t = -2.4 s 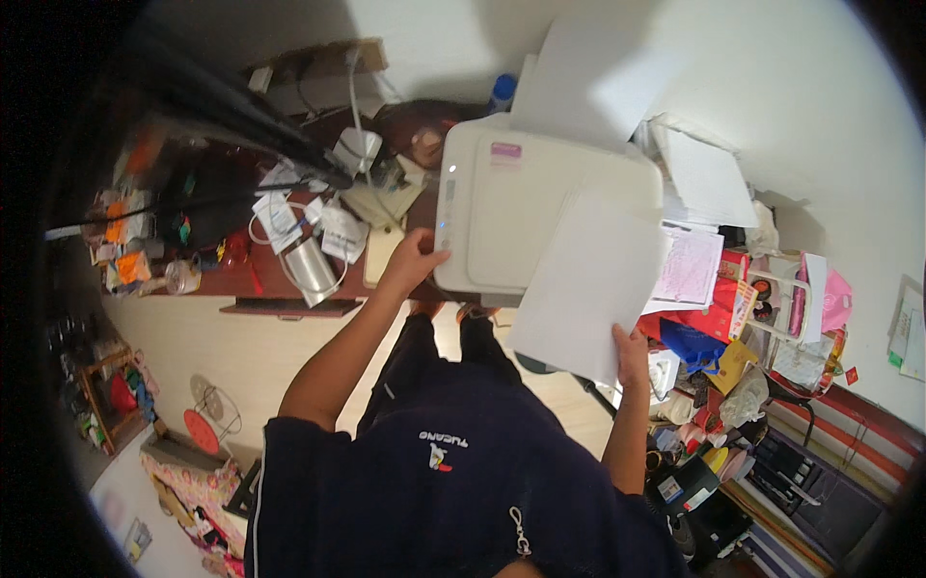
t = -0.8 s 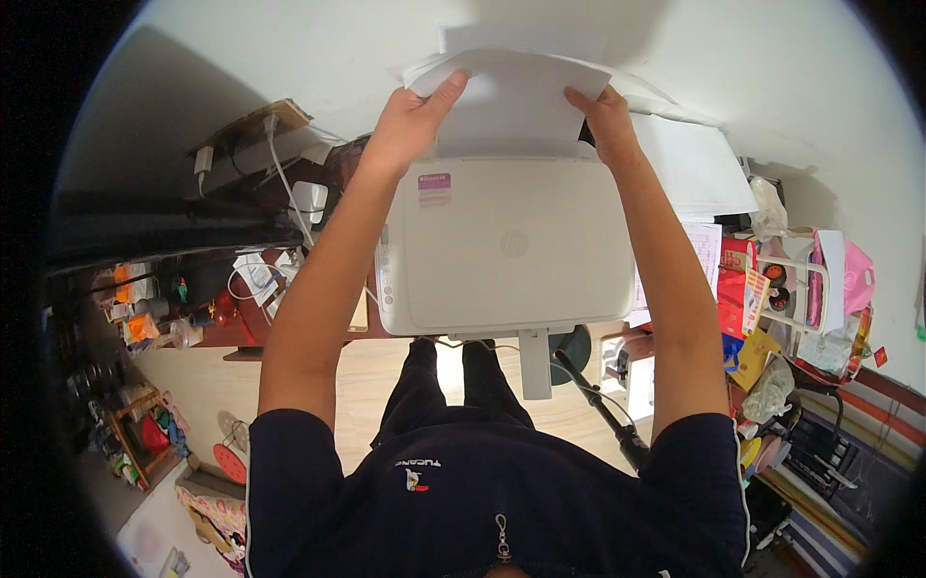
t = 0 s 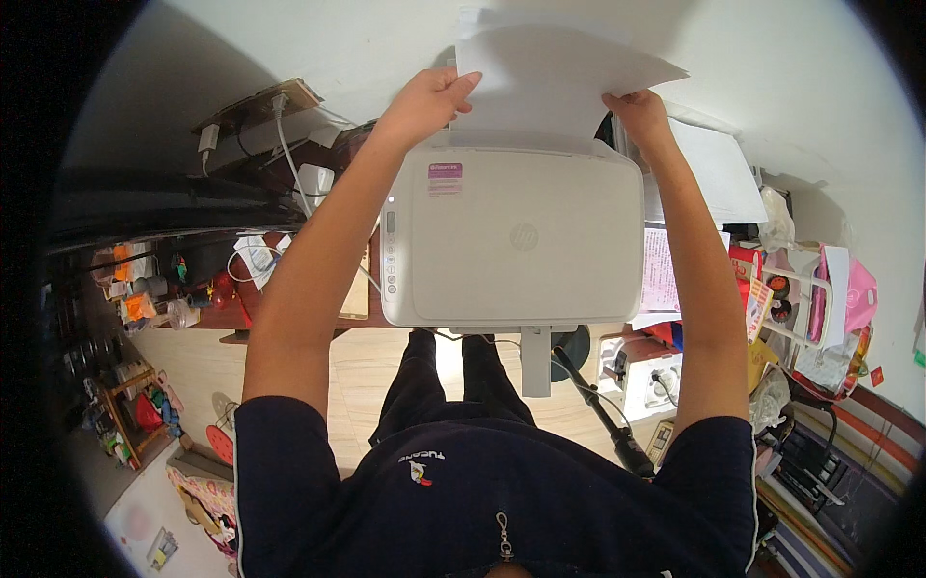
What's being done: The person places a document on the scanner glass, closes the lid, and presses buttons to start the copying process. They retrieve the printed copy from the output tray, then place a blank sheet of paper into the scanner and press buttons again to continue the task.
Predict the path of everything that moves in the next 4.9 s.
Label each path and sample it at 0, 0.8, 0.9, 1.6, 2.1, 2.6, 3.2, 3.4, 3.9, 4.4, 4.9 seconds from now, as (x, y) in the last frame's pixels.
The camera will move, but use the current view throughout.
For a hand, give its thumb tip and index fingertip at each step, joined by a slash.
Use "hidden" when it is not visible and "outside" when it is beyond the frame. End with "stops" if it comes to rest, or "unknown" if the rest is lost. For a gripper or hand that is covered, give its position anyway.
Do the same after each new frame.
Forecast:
blank white paper sheet: (543, 84) (531, 102) (534, 83) (511, 126) stops
left hand: (481, 77)/(468, 97) (460, 80)/(455, 73) (465, 78)/(457, 77) (411, 114)/(409, 102) (402, 286)/(402, 267) (400, 282)/(398, 257) (425, 361)/(428, 366) (418, 339)/(422, 344) (402, 309)/(392, 272) stops
right hand: (604, 94)/(613, 101) (616, 82)/(628, 77) (617, 79)/(628, 76) (581, 127)/(595, 112) (455, 371)/(453, 365) (443, 368)/(445, 359) (426, 380)/(429, 371) stops

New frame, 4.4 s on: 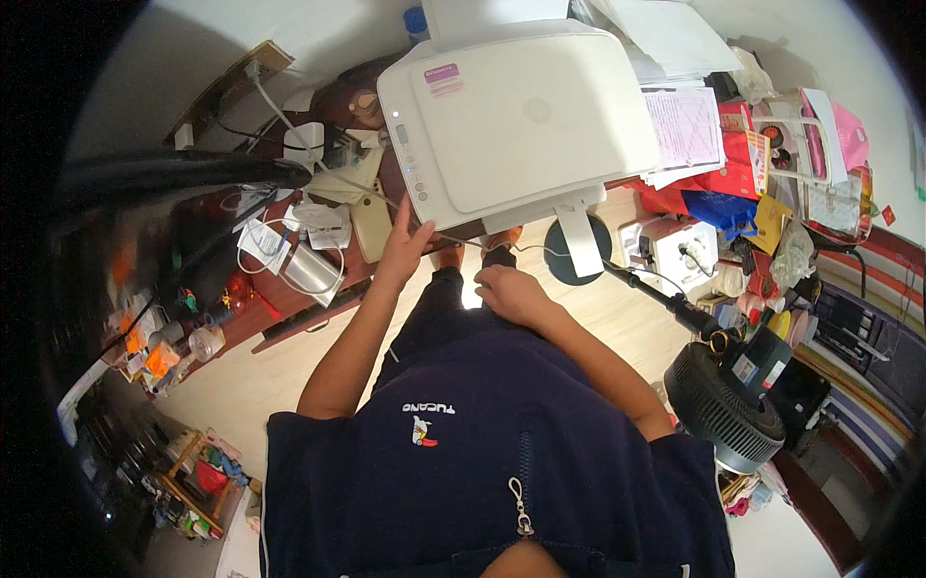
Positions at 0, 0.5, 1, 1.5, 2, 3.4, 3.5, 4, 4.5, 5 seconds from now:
right hand: (480, 292)/(481, 281) (479, 292)/(482, 283) (479, 292)/(482, 284) (481, 291)/(482, 284) (485, 291)/(487, 283) (489, 292)/(490, 287) (489, 292)/(490, 287) (487, 291)/(489, 285) (507, 221)/(523, 180) (505, 206)/(524, 168)

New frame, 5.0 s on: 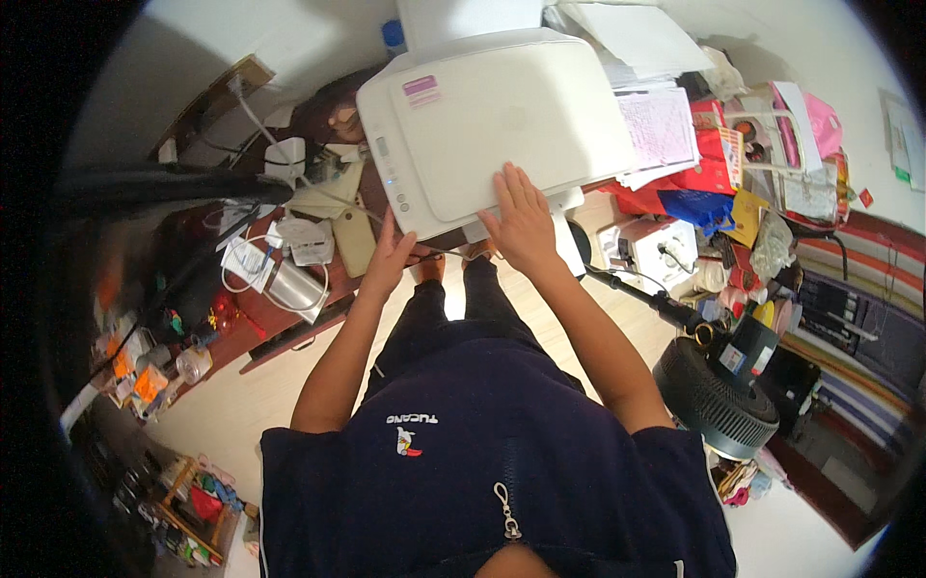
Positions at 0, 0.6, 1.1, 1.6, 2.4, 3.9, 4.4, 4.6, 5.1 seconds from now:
right hand: (486, 213)/(503, 175) (481, 191)/(504, 153) (480, 193)/(503, 154) (478, 193)/(503, 156) (480, 194)/(503, 155) (484, 193)/(505, 153) stops

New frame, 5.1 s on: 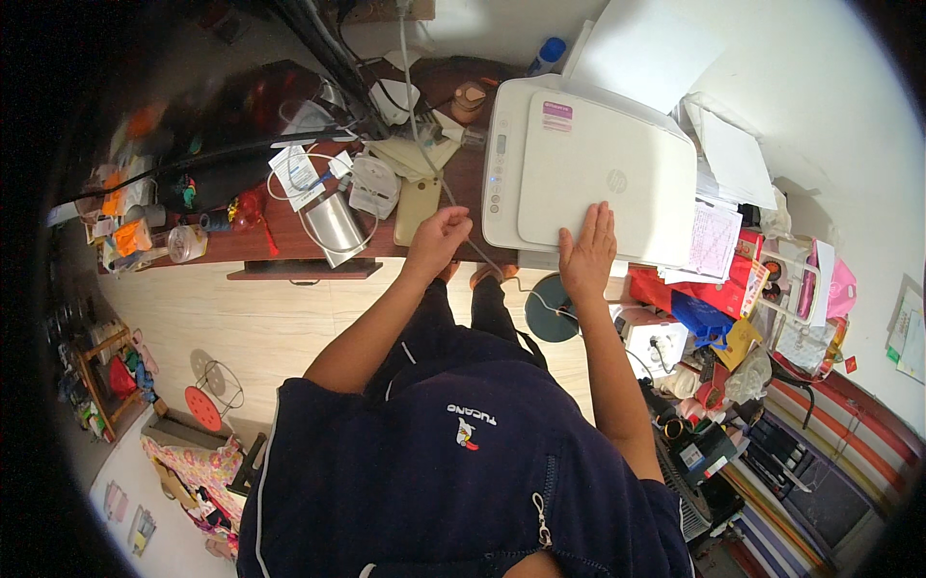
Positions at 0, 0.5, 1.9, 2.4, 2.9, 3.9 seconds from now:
left hand: (469, 224)/(467, 213) (575, 248)/(582, 216) (566, 247)/(576, 226) (566, 248)/(575, 230) stops

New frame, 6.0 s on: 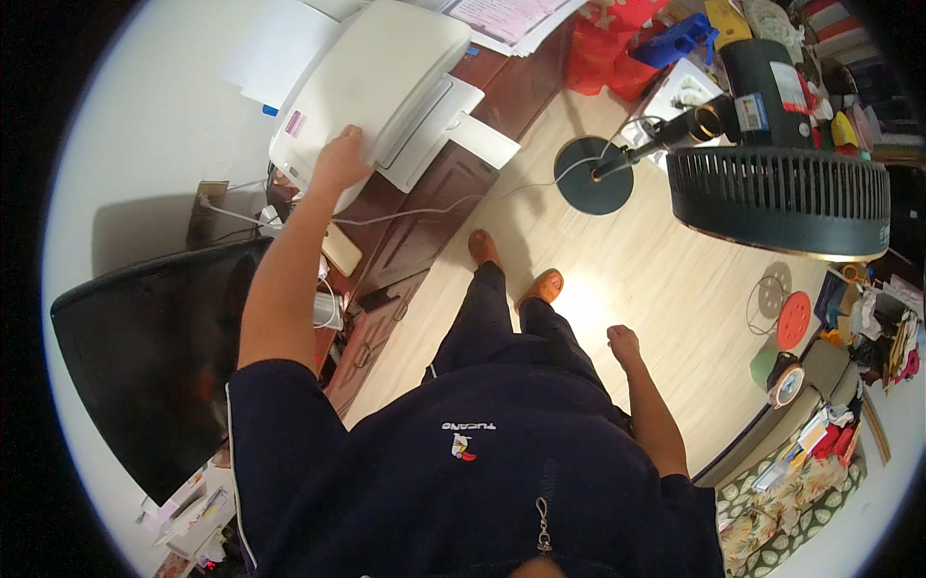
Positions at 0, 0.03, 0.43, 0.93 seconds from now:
right hand: (607, 331)/(607, 332) (608, 337)/(608, 337) (606, 355)/(604, 356) (589, 341)/(590, 343)

